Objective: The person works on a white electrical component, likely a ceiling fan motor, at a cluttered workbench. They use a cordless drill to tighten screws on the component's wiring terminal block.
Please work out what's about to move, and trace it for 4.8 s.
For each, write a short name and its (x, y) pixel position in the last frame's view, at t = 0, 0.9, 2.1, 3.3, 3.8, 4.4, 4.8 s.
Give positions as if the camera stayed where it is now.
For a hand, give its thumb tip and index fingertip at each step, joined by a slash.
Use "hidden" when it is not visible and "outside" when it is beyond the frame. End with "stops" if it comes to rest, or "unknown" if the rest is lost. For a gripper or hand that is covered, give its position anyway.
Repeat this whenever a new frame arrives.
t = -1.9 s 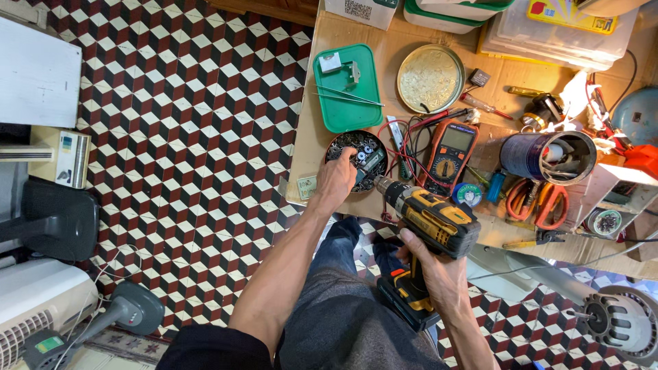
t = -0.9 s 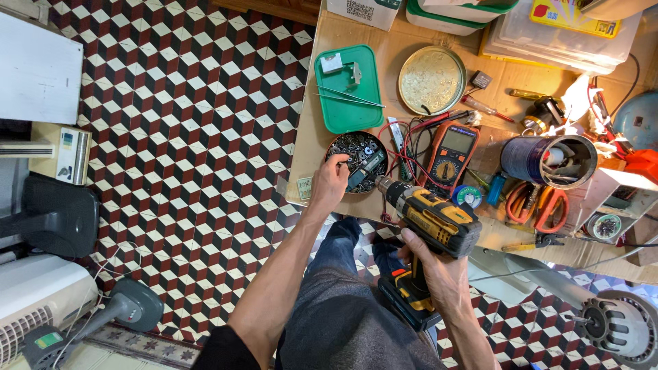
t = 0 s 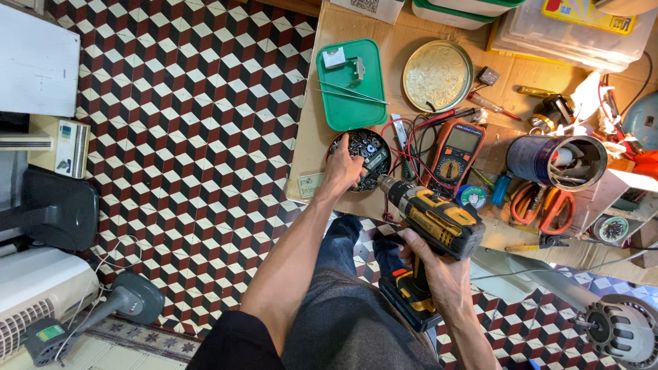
yellow and black cordless drill: (437, 218) (446, 223) (448, 225) (456, 222) (463, 227) (469, 226) (479, 234)
small metal screw: hidden hidden hidden (357, 147) (361, 133) (357, 139) hidden
left hand: (357, 158)/(347, 134) (344, 166)/(325, 141) (341, 139)/(341, 135) (356, 144)/(356, 146) (356, 129)/(363, 121) (348, 121)/(365, 121) (425, 103)/(428, 99)
right hand: (408, 235)/(407, 230) (416, 239)/(413, 233) (418, 238)/(416, 232) (427, 233)/(424, 229) (433, 237)/(429, 230) (436, 237)/(432, 228) (450, 238)/(446, 230)

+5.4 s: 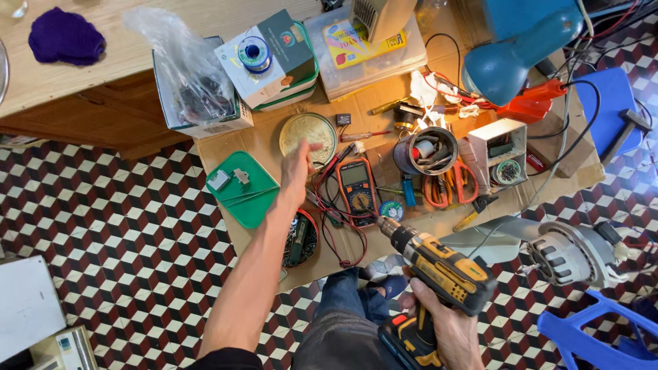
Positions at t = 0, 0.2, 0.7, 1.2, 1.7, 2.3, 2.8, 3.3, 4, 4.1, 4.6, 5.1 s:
yellow and black cordless drill: (444, 270) (492, 291) (624, 348) outside outside outside outside outside outside outside outside outside
black motor capacitor: (607, 232) (607, 232) (607, 232) (607, 232) (607, 232) (607, 232) (598, 242) (602, 240) (589, 246) (592, 246) (600, 243) (597, 245)
small metal screw: hidden hidden (458, 220) (510, 220) (555, 210) hidden hidden hidden hidden hidden hidden hidden
left hand: (302, 139)/(316, 150) (361, 184)/(368, 179) (453, 210)/(467, 212) (508, 212)/(510, 213) (547, 193)/(540, 204) (574, 207)/(557, 215) (584, 223)/(572, 231) (590, 226)/(580, 234) (584, 232)/(570, 242) (586, 232)/(572, 244) (589, 229)/(577, 241) (585, 229)/(577, 238)
right hand: (415, 280)/(413, 265) (454, 298)/(449, 283) (582, 355)/(575, 326) outside/(612, 348) outside outside outside outside outside outside outside outside

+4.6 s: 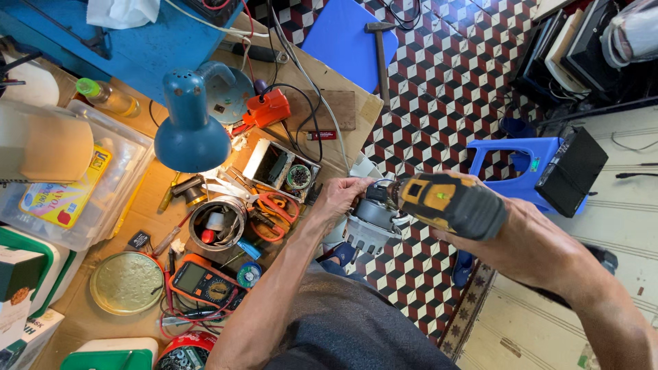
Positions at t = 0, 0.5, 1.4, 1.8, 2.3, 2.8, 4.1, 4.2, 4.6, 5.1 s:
yellow and black cordless drill: (449, 202) (447, 193) (435, 195) (441, 196) (445, 196) (467, 203) (464, 249) (462, 249) stops
black motor capacitor: (376, 192) (378, 192) (376, 195) (376, 194) (378, 194) (376, 193) (385, 202) stops
right hand: (437, 235)/(441, 199) (432, 231)/(432, 199) (441, 238)/(422, 205) (432, 237)/(439, 189) (428, 234)/(437, 194) (446, 241)/(449, 216) (433, 269)/(438, 250) stops

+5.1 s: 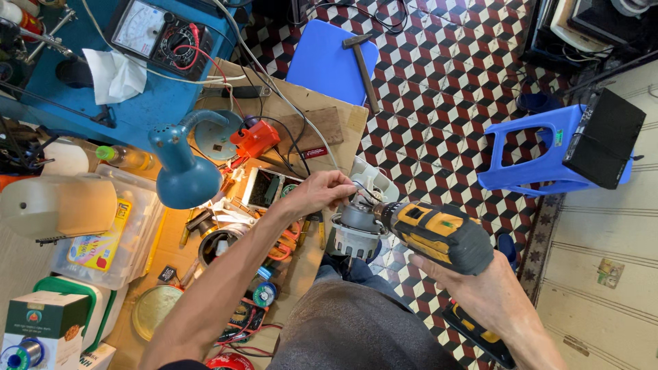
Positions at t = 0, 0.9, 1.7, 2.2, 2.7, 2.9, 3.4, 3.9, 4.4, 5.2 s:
yellow and black cordless drill: (438, 234) (281, 267) (278, 284) (285, 261) (307, 250) (315, 245) (333, 249) (371, 246) (422, 237) (439, 242)
black motor capacitor: (359, 197) hidden hidden hidden (296, 194) (296, 194) (296, 194) (296, 194) (296, 194) (313, 190)
small metal screw: hidden hidden hidden (190, 261) (197, 257) (195, 259) (205, 252) (222, 244) (274, 209) (317, 148)
left hand: (354, 188)/(352, 193) outside (114, 341)/(125, 334) (173, 273)/(179, 258) (187, 267)/(191, 254) (184, 268)/(189, 256) (192, 259)/(197, 250) (206, 248)/(209, 229) (261, 210)/(267, 194) (317, 154)/(331, 141)
right hand: (413, 259)/(421, 237) (282, 302)/(273, 283) (282, 318)/(267, 291) (272, 297)/(270, 284) (297, 285)/(290, 270) (304, 281)/(297, 265) (317, 277)/(308, 257) (348, 278)/(339, 259) (393, 268)/(389, 256) (405, 255)/(401, 226)

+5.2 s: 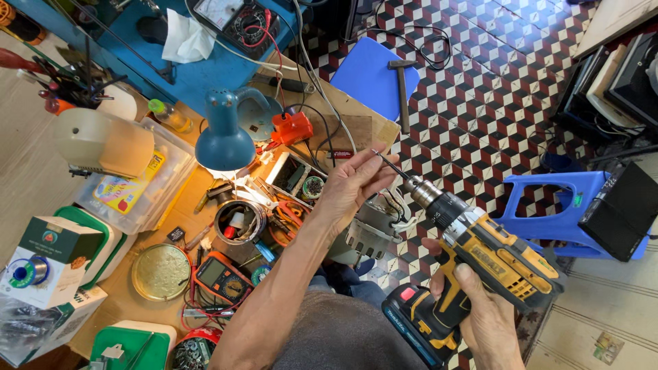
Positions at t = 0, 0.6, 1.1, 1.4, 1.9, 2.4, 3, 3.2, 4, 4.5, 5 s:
yellow and black cordless drill: (493, 255) (502, 240) (507, 242) (492, 235) (478, 226) (474, 220) (465, 216) (455, 208) (411, 177) stops
black motor capacitor: (357, 194) (365, 194) (376, 197) stops
small metal screw: (375, 152) (381, 170) (387, 183) (384, 186) hidden hidden hidden hidden hidden hidden hidden
left hand: (377, 158)/(388, 148) (356, 186)/(362, 185) (369, 198)/(368, 192) (369, 200)/(368, 194) (367, 198)/(366, 194) (367, 199)/(366, 196) (369, 200)/(368, 197) (369, 200)/(369, 195) (372, 200)/(375, 192) stops
right hand: (458, 263)/(453, 236) (466, 254)/(461, 233) (467, 261)/(463, 251) (455, 251)/(454, 240) (442, 246)/(445, 238) (438, 241)/(438, 236) (430, 239)/(439, 236) (426, 239)/(431, 218) (404, 220)/(423, 203) stops

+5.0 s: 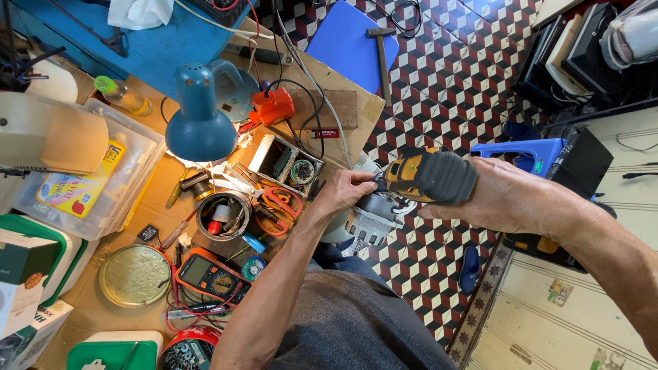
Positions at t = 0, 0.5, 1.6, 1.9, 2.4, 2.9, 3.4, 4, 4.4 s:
yellow and black cordless drill: (428, 177) (420, 176) (422, 164) (500, 156) (478, 207) (418, 146) (428, 60) (350, 78) (349, 67)
black motor capacitor: (379, 185) (377, 185) (375, 184) (372, 182) (370, 185) (333, 193) (352, 174) stops
left hand: (373, 186)/(376, 178) (372, 187)/(375, 178) (363, 180)/(371, 174) (354, 172)/(366, 175) (377, 187)/(356, 180) (336, 193)/(317, 184) (342, 182)/(308, 172) (341, 239)/(306, 256) (353, 217)/(322, 239)
right hand: (423, 220)/(439, 200) (432, 218)/(447, 195) (436, 208)/(463, 191) (463, 200)/(468, 175) (447, 219)/(452, 210) (406, 167)/(410, 163) (408, 89)/(408, 92) (341, 103)/(344, 108) (342, 89)/(345, 94)

